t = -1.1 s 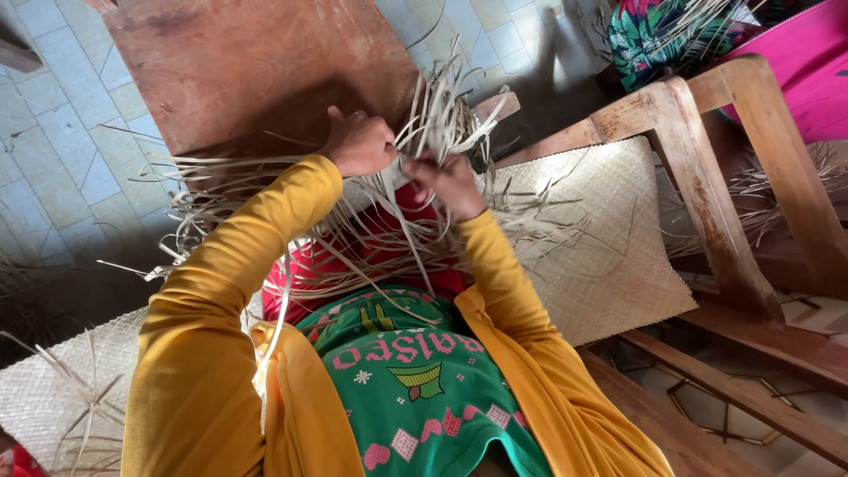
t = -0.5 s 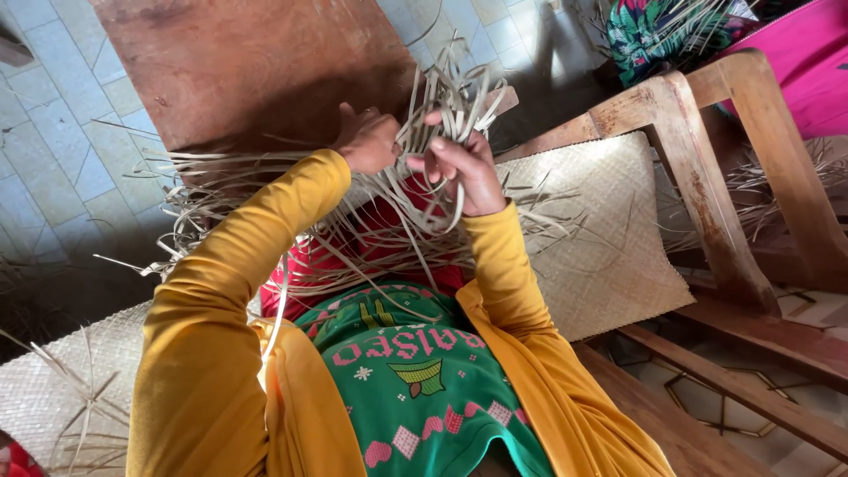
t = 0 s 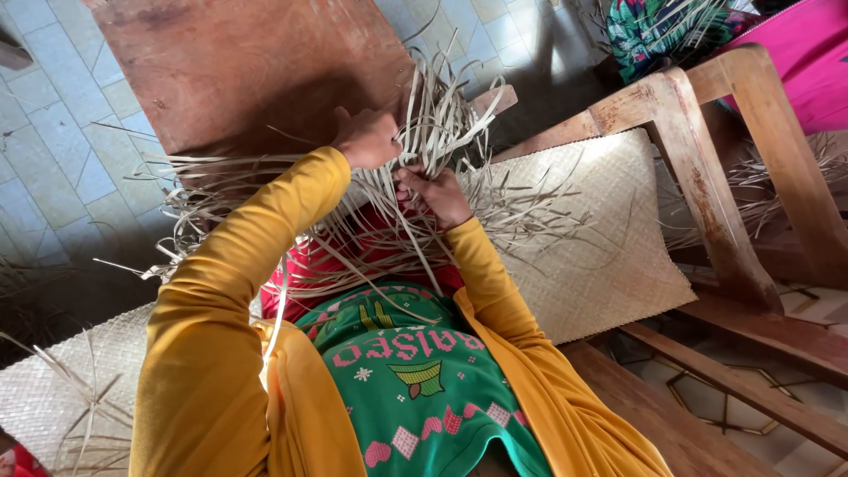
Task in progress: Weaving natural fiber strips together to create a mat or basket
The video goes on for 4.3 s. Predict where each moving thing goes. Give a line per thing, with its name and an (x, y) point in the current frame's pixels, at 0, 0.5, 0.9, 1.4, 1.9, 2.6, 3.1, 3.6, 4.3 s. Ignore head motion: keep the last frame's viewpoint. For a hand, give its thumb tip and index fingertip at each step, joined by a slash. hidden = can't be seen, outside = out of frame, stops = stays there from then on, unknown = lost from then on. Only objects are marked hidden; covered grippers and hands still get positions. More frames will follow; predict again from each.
right hand: (396, 169)/(398, 172) (418, 122)/(420, 119) (407, 155)/(411, 156) (402, 158)/(407, 143) (455, 172)/(436, 138) (406, 174)/(407, 181) (425, 135)/(429, 126) (407, 168)/(413, 158) (411, 132)/(420, 133)

